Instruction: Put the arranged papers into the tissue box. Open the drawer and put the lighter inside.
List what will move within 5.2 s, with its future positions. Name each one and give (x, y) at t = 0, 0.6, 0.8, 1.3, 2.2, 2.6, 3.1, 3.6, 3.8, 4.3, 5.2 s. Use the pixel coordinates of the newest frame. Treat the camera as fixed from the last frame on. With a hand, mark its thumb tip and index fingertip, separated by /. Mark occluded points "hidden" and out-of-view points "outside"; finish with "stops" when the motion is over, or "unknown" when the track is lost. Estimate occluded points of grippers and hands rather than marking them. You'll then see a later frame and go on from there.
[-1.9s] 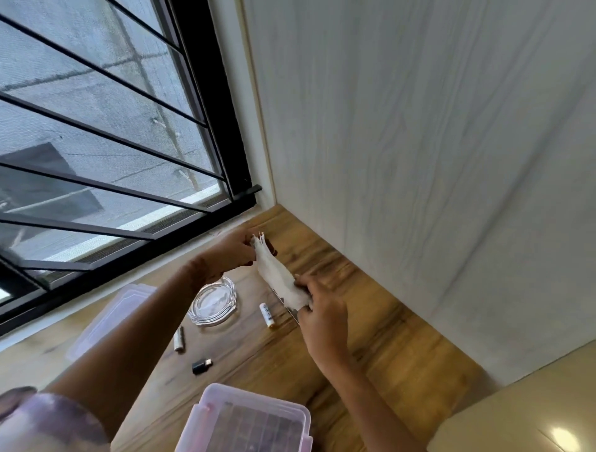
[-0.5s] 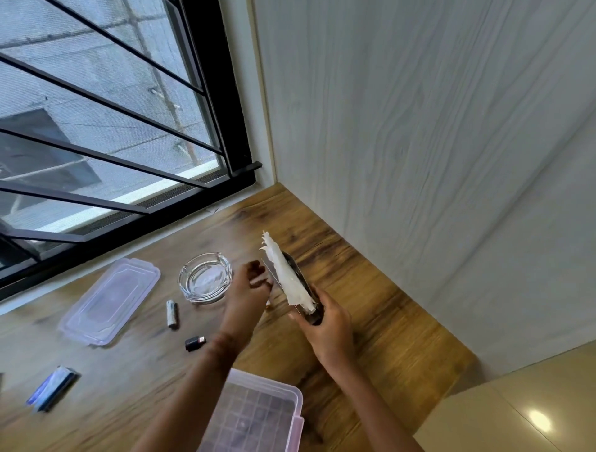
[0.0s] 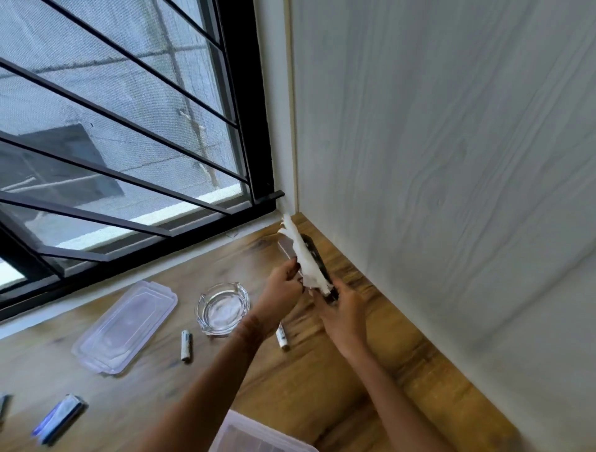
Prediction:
white paper tissues: (304, 256) (313, 222) stops
metal tissue holder: (315, 270) (306, 227) (305, 228) (306, 232) stops
left hand: (304, 286)/(315, 270) (316, 247)/(325, 237) (314, 250)/(324, 239) (288, 264)/(291, 242) outside outside outside outside outside outside unknown
right hand: (306, 289)/(316, 274) (315, 246)/(320, 239) (314, 246)/(320, 239) (308, 253)/(331, 227) outside outside outside outside outside outside outside

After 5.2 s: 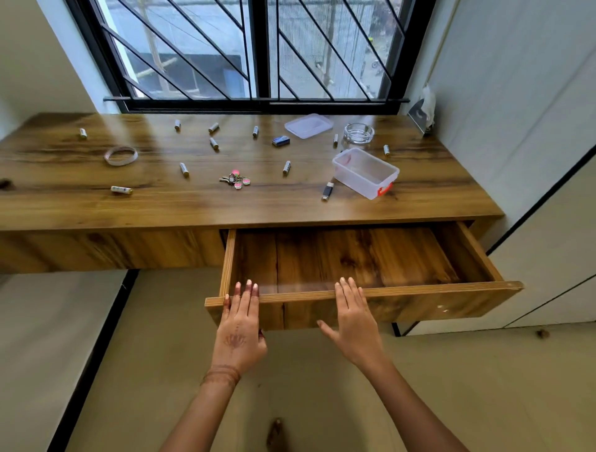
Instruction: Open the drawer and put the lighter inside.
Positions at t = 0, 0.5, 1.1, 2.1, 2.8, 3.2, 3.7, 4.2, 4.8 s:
long black lighter with silver tip: (327, 191) (327, 191) (327, 191) (328, 187) (332, 188) (312, 233) (289, 274) stops
short black lighter piece: (344, 152) (344, 152) (344, 152) (346, 150) (312, 153) (279, 228) (268, 278) stops
left hand: (254, 337)/(253, 289) (271, 316)/(250, 282) (271, 208)/(257, 186) (343, 154)/(345, 152) (314, 151)/(314, 154) (284, 226)/(278, 221) (270, 275)/(267, 280) (269, 263)/(262, 259) (284, 308)/(258, 268)
right hand: (317, 329)/(338, 289) (316, 300)/(338, 273) (314, 188)/(324, 184) (322, 186)/(324, 179) (326, 186)/(328, 182) (307, 235)/(312, 233) (289, 272)/(292, 271) (288, 262)/(294, 263) (314, 302)/(330, 275)

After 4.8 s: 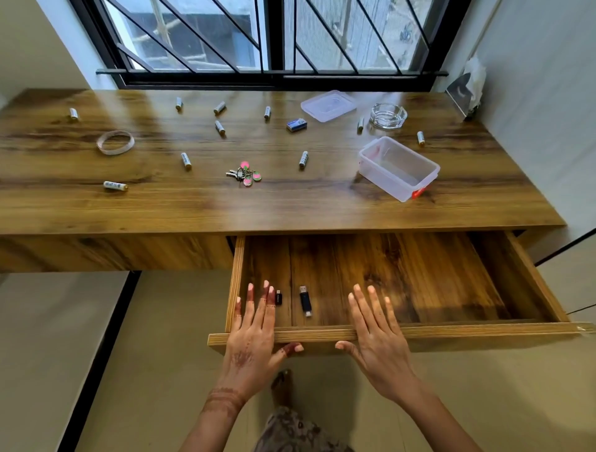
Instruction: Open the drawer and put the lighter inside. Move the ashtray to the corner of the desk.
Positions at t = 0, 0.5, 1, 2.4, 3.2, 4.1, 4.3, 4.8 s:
wooden drawer: (400, 336) (387, 289) (378, 248) (375, 235) hidden hidden hidden hidden
glass ashtray: (387, 116) (387, 116) (387, 116) (387, 116) (389, 111) (424, 102) (433, 101) (432, 103)
left hand: (300, 338)/(270, 287) (292, 294)/(269, 243) (276, 260)/(269, 220) (291, 156)/(277, 123) (365, 113)/(355, 97) (417, 106)/(413, 95) (427, 106)/(425, 101) (426, 107)/(422, 104)
right hand: (336, 333)/(353, 296) (332, 282)/(349, 249) (347, 248)/(344, 216) (319, 155)/(331, 137) (381, 116)/(408, 97) (421, 112)/(434, 92) (434, 110)/(444, 90) (439, 113)/(446, 94)

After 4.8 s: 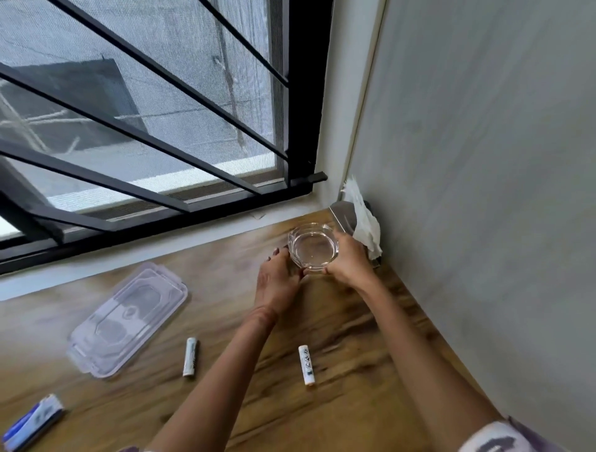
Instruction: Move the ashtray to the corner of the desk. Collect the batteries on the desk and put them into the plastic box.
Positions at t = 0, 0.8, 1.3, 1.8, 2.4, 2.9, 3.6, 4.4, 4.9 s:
white AA battery: (306, 364) (306, 364) (306, 364) (306, 364) (306, 364) (297, 359) outside outside outside
left hand: (303, 268)/(298, 258) outside/(186, 404) outside outside outside outside outside outside outside
right hand: (327, 267)/(329, 227) (278, 417)/(295, 363) outside outside (206, 443)/(230, 407) (299, 378)/(306, 367) outside (149, 391)/(158, 373) (192, 366)/(187, 361)

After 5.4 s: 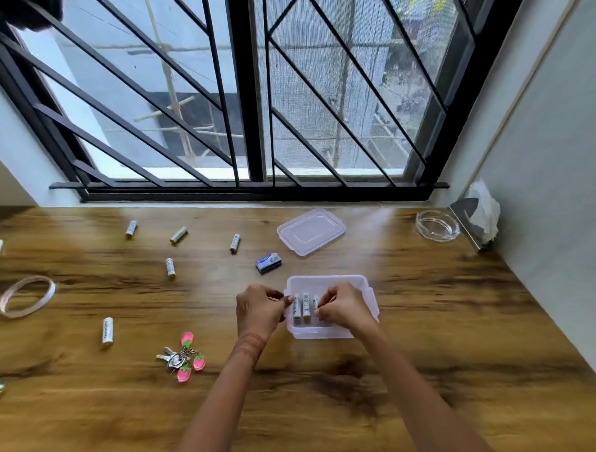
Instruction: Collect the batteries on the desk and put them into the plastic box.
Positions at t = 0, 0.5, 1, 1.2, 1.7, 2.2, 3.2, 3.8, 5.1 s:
white AA battery: (235, 243) (235, 243) (235, 243) (235, 243) (229, 241) (271, 257) (327, 305) (349, 308) (349, 308)
white AA battery: (170, 267) (170, 267) (170, 267) (170, 267) (172, 264) (250, 272) (306, 303) hidden hidden
white AA battery: (178, 235) (178, 235) (178, 235) (178, 235) (178, 235) (178, 235) (178, 235) (178, 235) (192, 265)
white AA battery: (107, 331) (107, 331) (107, 331) (107, 331) (107, 331) (107, 331) (107, 331) (107, 331) (170, 279)
left hand: (292, 296)/(282, 294) (269, 303)/(266, 300) (184, 291)/(180, 290) (177, 272)/(161, 275) (176, 260)/(167, 265) (252, 265)/(249, 262) (299, 285)/(297, 278) (155, 299)/(141, 291) (171, 274)/(171, 274)
right hand: (319, 316)/(320, 311) (306, 280)/(303, 279) (232, 262)/(235, 263) (221, 249)/(230, 242) (235, 243)/(230, 240) (272, 264)/(273, 256) (330, 304)/(327, 291) (209, 269)/(212, 266) (188, 268)/(195, 260)

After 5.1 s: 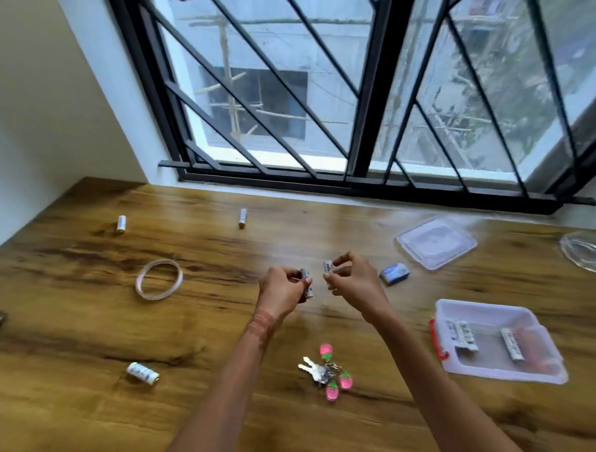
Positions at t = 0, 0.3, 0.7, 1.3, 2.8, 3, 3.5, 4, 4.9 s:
white AA battery: (329, 271) (421, 287) (501, 335) (479, 340) hidden hidden hidden hidden hidden
white AA battery: (306, 283) (409, 290) (502, 339) (469, 339) hidden hidden hidden hidden hidden
white AA battery: (242, 217) (242, 217) (242, 217) (242, 217) (242, 217) (239, 237) (322, 290) (488, 318) (502, 343)
white AA battery: (143, 373) (143, 373) (143, 373) (143, 373) (161, 361) (178, 343) (314, 297) (474, 315) (478, 338)
left hand: (309, 279)/(303, 277) (409, 291)/(410, 285) (495, 348)/(513, 353) (463, 303)/(449, 290) (168, 338)/(141, 338) (185, 322)/(160, 323) (320, 287)/(304, 287) (475, 318)/(482, 316) (463, 328)/(479, 319)
right hand: (326, 275)/(332, 266) (412, 294)/(419, 284) (492, 344)/(500, 340) (480, 307)/(469, 295) (248, 231)/(243, 233) (241, 241)/(238, 245) (323, 294)/(327, 290) (478, 321)/(496, 321) (514, 341)/(499, 329)

